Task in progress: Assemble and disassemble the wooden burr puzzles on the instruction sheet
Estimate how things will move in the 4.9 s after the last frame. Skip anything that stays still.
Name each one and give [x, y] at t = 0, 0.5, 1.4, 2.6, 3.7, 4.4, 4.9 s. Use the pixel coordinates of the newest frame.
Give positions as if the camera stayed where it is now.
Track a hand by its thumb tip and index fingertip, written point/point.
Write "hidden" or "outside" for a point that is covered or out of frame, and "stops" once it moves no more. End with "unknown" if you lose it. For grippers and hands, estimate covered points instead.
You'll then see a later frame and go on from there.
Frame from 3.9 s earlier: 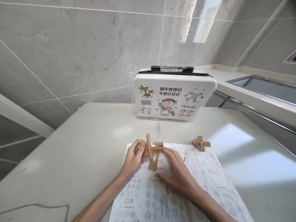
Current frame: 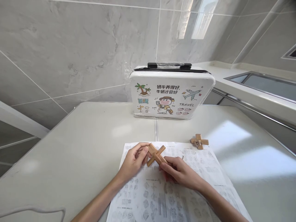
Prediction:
brown wooden cross burr puzzle: [156, 155] [178, 134] [184, 136] stops
left hand: [149, 147]/[152, 148] [146, 144]/[149, 146] [146, 144]/[149, 147] [140, 140]/[140, 148] [129, 136]/[124, 147] stops
right hand: [160, 162]/[165, 174] [177, 141]/[173, 145] [183, 140]/[182, 139] [169, 147]/[167, 151] [167, 145]/[165, 151] stops

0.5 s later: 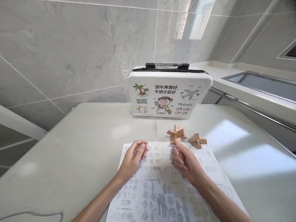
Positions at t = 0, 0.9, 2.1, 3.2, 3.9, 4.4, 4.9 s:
brown wooden cross burr puzzle: [177, 134] [182, 136] stops
left hand: [145, 144]/[148, 146] [145, 145]/[148, 147] [138, 140]/[139, 148] [128, 136]/[123, 147] [129, 136]/[124, 147] stops
right hand: [176, 141]/[172, 145] [182, 139]/[181, 139] [167, 147]/[166, 151] [165, 145]/[164, 151] stops

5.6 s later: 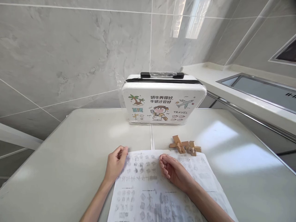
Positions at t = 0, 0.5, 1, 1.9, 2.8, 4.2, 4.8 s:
light wooden block burr puzzle: [192, 148] [192, 148] [192, 148] [193, 146] [193, 149] [159, 164] [159, 163]
left hand: [128, 148]/[124, 159] [128, 148]/[124, 159] [128, 147]/[123, 159] [126, 147]/[123, 158] [127, 147]/[123, 158] [163, 179]/[168, 162] [167, 180]/[165, 159]
right hand: [163, 156]/[161, 161] [181, 150]/[186, 167] [193, 144]/[194, 162] [193, 144]/[194, 156] [193, 144]/[189, 154] [160, 171]/[163, 183] [159, 169]/[162, 174]

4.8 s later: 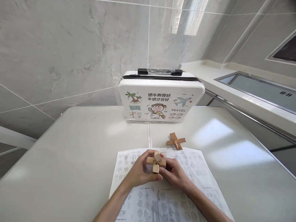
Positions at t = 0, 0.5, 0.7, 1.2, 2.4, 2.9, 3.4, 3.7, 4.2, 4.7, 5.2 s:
light wooden block burr puzzle: [156, 162] [155, 157] [156, 157] [155, 157] [151, 158] [151, 159] [148, 158] [137, 152] [137, 154] [141, 158] [141, 161]
left hand: [164, 179]/[162, 157] [164, 171]/[158, 152] [164, 169]/[157, 152] [158, 168]/[154, 152] [147, 165]/[148, 161] [147, 163]/[149, 159] [145, 161]/[146, 161] [135, 152]/[133, 156] [135, 157]/[130, 164] [138, 166]/[134, 167] [148, 168]/[145, 151]
right hand: [156, 167]/[159, 172] [158, 161]/[156, 159] [159, 160]/[157, 160] [160, 158]/[158, 156] [158, 160]/[155, 157] [155, 163]/[153, 164] [157, 162]/[154, 160] [157, 161]/[156, 159] [157, 162]/[159, 162] [157, 164]/[159, 165] [156, 164]/[157, 163]

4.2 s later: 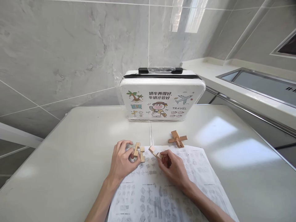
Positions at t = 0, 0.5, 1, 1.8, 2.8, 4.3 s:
light wooden block burr puzzle: [139, 152] [143, 155] [143, 158] [143, 159] [128, 150] [128, 150]
left hand: [137, 154]/[132, 161] [140, 163]/[137, 164] [150, 165]/[147, 148] [148, 163]/[147, 151] [149, 165]/[149, 167] [153, 169]/[149, 177]
right hand: [159, 159]/[161, 159] [159, 161]/[161, 162] [158, 161]/[159, 160] [157, 161]/[152, 161] [157, 161]/[153, 162] [169, 145]/[167, 149]

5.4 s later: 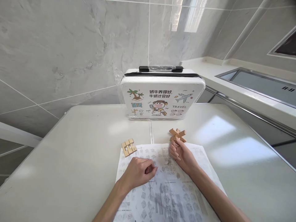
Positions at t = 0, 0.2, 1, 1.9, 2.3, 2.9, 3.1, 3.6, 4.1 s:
brown wooden cross burr puzzle: [178, 136] [174, 137] [154, 157] [152, 157] [152, 156] [154, 154] [158, 148] [156, 150] [155, 149]
left hand: [154, 167]/[150, 174] [154, 167]/[150, 174] [161, 176]/[148, 145] [159, 170]/[151, 146] [158, 170]/[149, 146] [158, 168]/[151, 146] [157, 163]/[150, 145] [157, 160]/[155, 162] [151, 157]/[153, 156]
right hand: [176, 138]/[175, 146] [171, 142]/[169, 154] [158, 162]/[157, 167] [160, 157]/[158, 160] [160, 156]/[158, 159] [162, 154]/[160, 157] [166, 149]/[165, 154] [164, 151]/[163, 156] [160, 156]/[161, 161]

